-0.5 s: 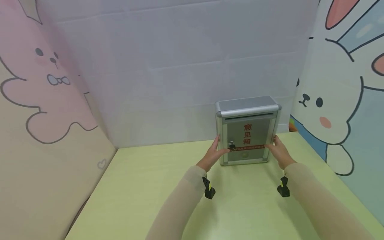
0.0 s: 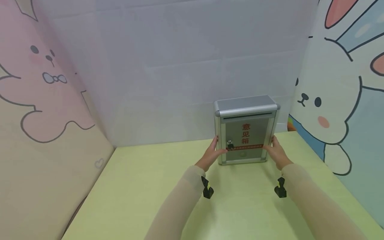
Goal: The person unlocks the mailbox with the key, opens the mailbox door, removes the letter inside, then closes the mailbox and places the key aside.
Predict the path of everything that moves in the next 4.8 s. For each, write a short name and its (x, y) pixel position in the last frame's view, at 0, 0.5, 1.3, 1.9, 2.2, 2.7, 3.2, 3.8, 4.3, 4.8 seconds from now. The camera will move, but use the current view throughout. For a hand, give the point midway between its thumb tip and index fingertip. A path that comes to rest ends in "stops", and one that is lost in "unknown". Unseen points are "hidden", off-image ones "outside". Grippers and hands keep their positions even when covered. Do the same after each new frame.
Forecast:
silver metal mailbox: (245, 133) (245, 133) (238, 140) (230, 147) (227, 150) stops
black-headed keys: (230, 145) (230, 145) (230, 145) (230, 145) (230, 145) (230, 145) (230, 145) (202, 177) stops
left hand: (220, 142) (218, 141) (206, 147) (195, 151) (195, 156) (195, 159) stops
right hand: (268, 140) (269, 143) (264, 148) (258, 156) (257, 160) (257, 161) (223, 167) (210, 174) stops

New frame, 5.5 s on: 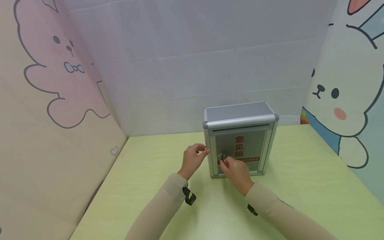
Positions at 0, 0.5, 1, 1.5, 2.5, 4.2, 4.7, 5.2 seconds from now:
black-headed keys: (223, 158) (224, 161) (226, 165) (229, 170) (235, 176) stops
stack of envelopes with yellow front: hidden hidden (228, 131) (228, 131) (228, 131) hidden hidden (223, 143)
right hand: (222, 166) (223, 169) (225, 173) (229, 176) (234, 182) stops

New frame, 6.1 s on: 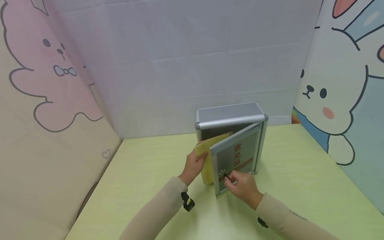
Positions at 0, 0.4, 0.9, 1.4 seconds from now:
stack of envelopes with yellow front: (208, 158) (205, 165) (199, 167) (193, 169)
left hand: (206, 151) (201, 157) (191, 159) (183, 160)

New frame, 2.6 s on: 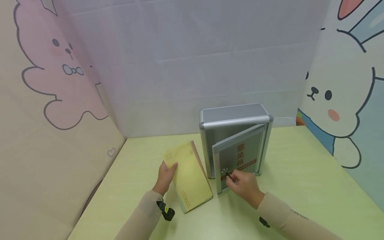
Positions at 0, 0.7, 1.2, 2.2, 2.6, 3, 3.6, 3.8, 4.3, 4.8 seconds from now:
stack of envelopes with yellow front: (189, 176) (188, 183) (188, 185) (187, 188) stops
left hand: (175, 161) (173, 168) (173, 173) (169, 182) (166, 183) (166, 168) (197, 152) (202, 148) stops

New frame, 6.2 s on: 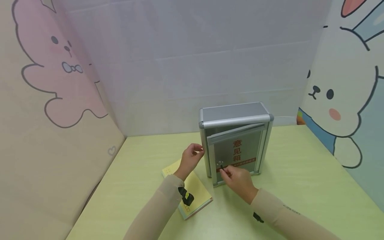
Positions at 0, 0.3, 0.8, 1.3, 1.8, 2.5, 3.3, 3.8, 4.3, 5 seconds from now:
black-headed keys: (221, 167) (221, 166) (220, 165) (220, 164) (220, 163) (219, 162) (218, 160) stops
right hand: (222, 175) (221, 174) (220, 172) (221, 172) (221, 171) (220, 169) (219, 167) (219, 167) (217, 165) (218, 162)

